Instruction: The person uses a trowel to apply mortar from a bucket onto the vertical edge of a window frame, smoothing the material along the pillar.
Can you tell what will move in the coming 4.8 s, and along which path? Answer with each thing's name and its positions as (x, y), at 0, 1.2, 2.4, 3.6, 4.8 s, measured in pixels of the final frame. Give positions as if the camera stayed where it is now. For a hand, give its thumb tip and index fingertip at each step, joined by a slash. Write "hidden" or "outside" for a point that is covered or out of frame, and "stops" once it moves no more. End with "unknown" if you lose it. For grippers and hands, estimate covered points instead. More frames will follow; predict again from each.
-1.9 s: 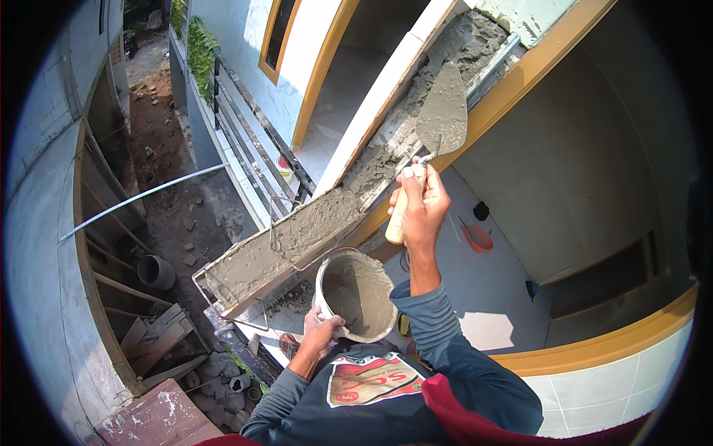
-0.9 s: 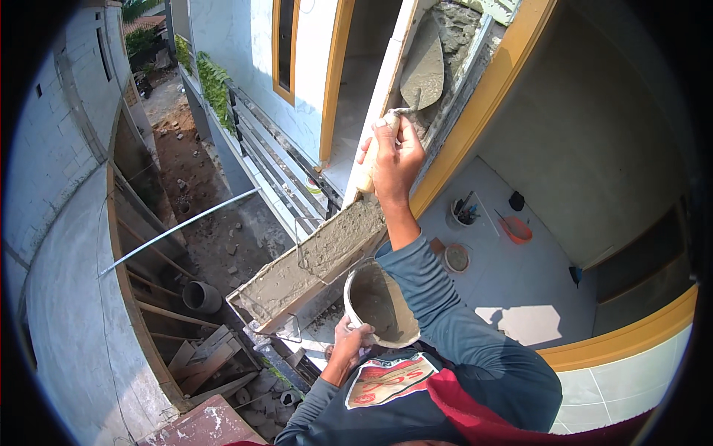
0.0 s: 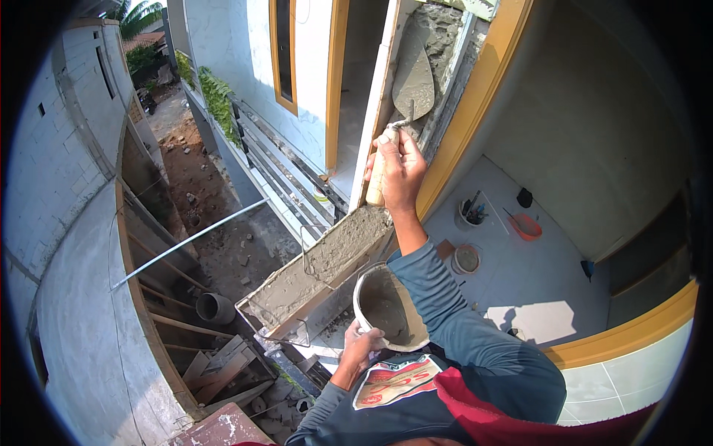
metal trowel with wooden handle: (413, 98) (422, 187) (432, 314) (420, 298) (434, 123)
white mortar bucket: (391, 308) (393, 307) (417, 307) (378, 320) (397, 313)
left hand: (381, 332)/(376, 317) (380, 333)/(373, 318) (421, 338)/(397, 332) (374, 354)/(358, 339) (385, 343)/(378, 326)
right hand: (385, 134)/(381, 135) (418, 235)/(415, 225) (450, 311)/(454, 311) (469, 272)/(459, 295) (486, 112)/(461, 130)

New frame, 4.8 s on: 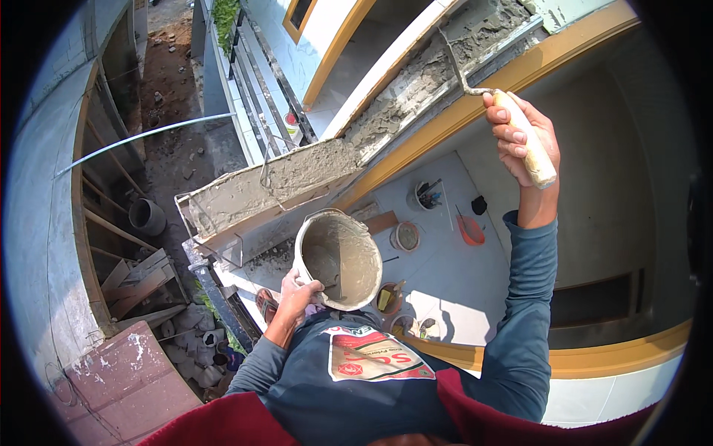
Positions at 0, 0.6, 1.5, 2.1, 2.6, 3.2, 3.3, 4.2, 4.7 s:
metal trowel with wooden handle: (462, 80) (417, 149) (445, 94) (443, 91) (479, 69) (444, 103) (449, 92) (483, 58) (493, 58)
white mortar bucket: (339, 260) (333, 257) (334, 262) (328, 259) (327, 262) (329, 263) (328, 263) stops
left hand: (319, 287)/(315, 267) (316, 284)/(310, 265) (318, 286)/(312, 267) (314, 284)/(307, 271) (310, 288)/(307, 270) (312, 287)/(306, 269) (311, 287)/(305, 271) (310, 287)/(305, 269) (305, 289)/(299, 272)
right hand: (513, 95)/(487, 97) (480, 182)/(448, 184) (448, 138)/(434, 131) (497, 105)/(469, 113) (533, 92)/(505, 95) (484, 113)/(463, 124) (496, 104)/(474, 115) (515, 109)/(493, 105) (513, 100)/(491, 96)

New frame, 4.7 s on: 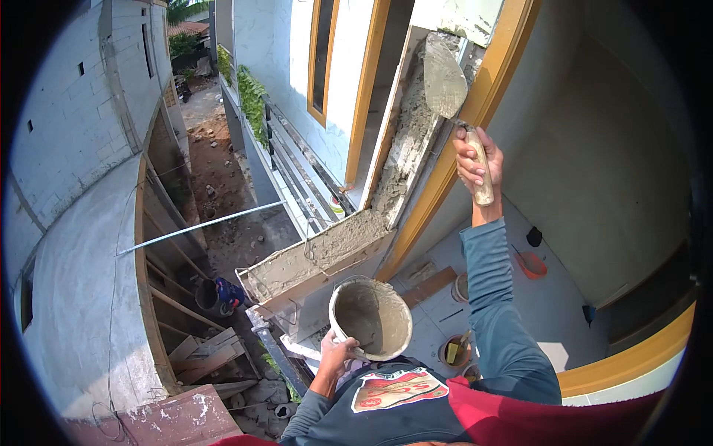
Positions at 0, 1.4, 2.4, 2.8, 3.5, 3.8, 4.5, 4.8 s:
metal trowel with wooden handle: (448, 98) (404, 118) (387, 295) (401, 297) (405, 311) (405, 305) (448, 128) (414, 183)
white mortar bucket: (370, 319) (358, 321) (374, 314) (383, 310) (379, 302) (374, 306) (371, 309) (380, 306)
left hand: (355, 343)/(350, 330) (344, 345)/(337, 332) (364, 338)/(356, 323) (379, 341)/(359, 329) (370, 340)/(354, 323) (365, 345)/(351, 330) (361, 339)/(349, 324) (367, 335)/(359, 319)
right hand: (480, 126)/(459, 133) (377, 149)/(388, 151) (409, 313)/(407, 306) (420, 313)/(421, 313) (436, 307)/(432, 316) (439, 295)/(436, 307) (490, 135)/(476, 146) (462, 173)/(447, 191)

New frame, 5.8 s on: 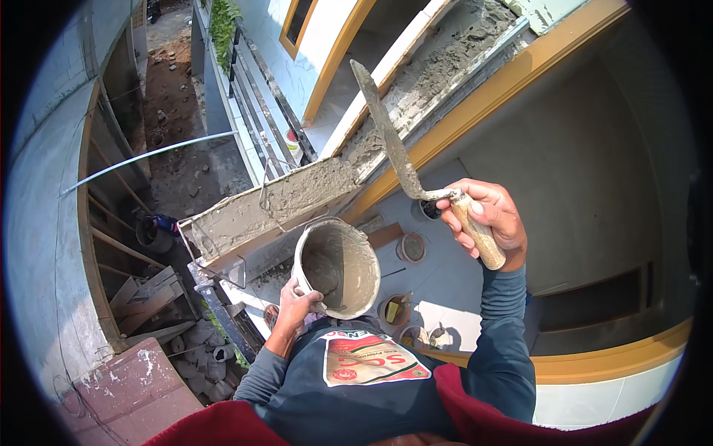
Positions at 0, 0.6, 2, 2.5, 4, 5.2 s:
metal trowel with wooden handle: (405, 175) (447, 112) (412, 123) (380, 135) (431, 118) (442, 102)
white mortar bucket: (336, 269) (335, 273) (325, 275) (324, 278) (335, 278) (329, 280)
left hand: (320, 295)/(314, 279) (317, 301)/(311, 280) (307, 304)/(302, 285) (309, 307)/(305, 287) (321, 303)/(312, 291) (318, 305)/(310, 295)
right hand: (477, 201)/(444, 199) (470, 161)/(454, 154) (393, 162)/(395, 160) (347, 161)/(355, 163) (438, 161)/(441, 157) (462, 129)/(459, 132)

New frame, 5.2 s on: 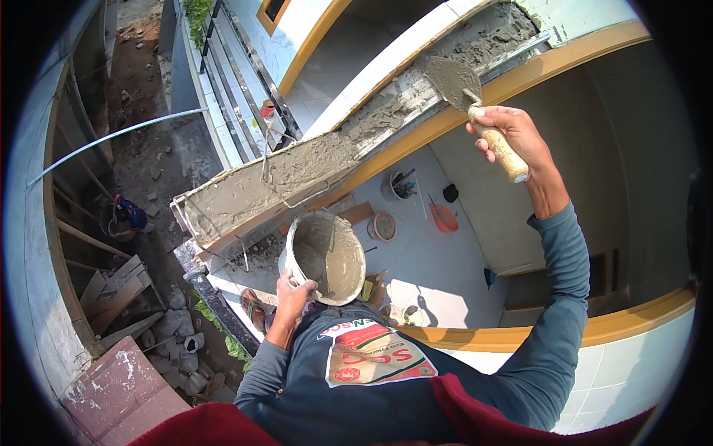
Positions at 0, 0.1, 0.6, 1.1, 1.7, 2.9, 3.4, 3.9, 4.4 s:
metal trowel with wooden handle: (462, 89) (476, 80) (534, 58) (375, 228) (364, 215) (393, 242) (374, 252) (360, 280) (375, 261)
white mortar bucket: (324, 258) (325, 258) (327, 256) (334, 251) (356, 231) (353, 249) (363, 259) (364, 266) (350, 249)
left hand: (315, 284)/(305, 275) (315, 284)/(306, 275) (315, 282)/(307, 270) (322, 276)/(311, 266) (351, 267)/(334, 251) (345, 294)/(323, 269) (356, 301)/(338, 280) (354, 310)/(336, 289) (342, 302)/(318, 279)
right hand: (479, 115)/(473, 117) (497, 106)/(489, 109) (553, 91)/(539, 89) (405, 252)/(402, 242) (379, 244)/(376, 239) (427, 247)/(415, 256) (395, 272)/(394, 268) (383, 288)/(387, 289) (410, 269)/(397, 278)

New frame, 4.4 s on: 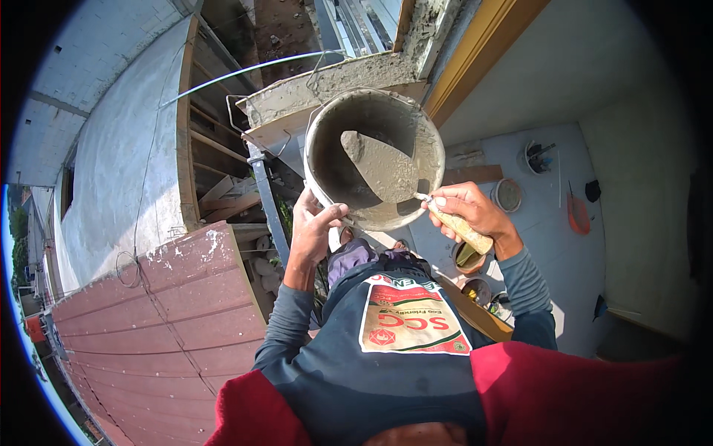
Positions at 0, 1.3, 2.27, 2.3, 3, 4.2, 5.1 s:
metal trowel with wooden handle: (396, 178) outside outside outside (465, 5) hidden (433, 137)
white mortar bucket: (374, 159) (370, 167) (368, 166) (368, 167) (370, 165) (387, 168) (406, 146)
left hand: (343, 209)/(333, 180) (339, 199)/(340, 177) (340, 196)/(343, 176) (340, 196)/(342, 176) (344, 194)/(345, 178) (359, 189)/(359, 176) (383, 180)/(376, 160)
right hand: (438, 203)/(425, 212) outside outside outside (472, 55)/(489, 52) unknown

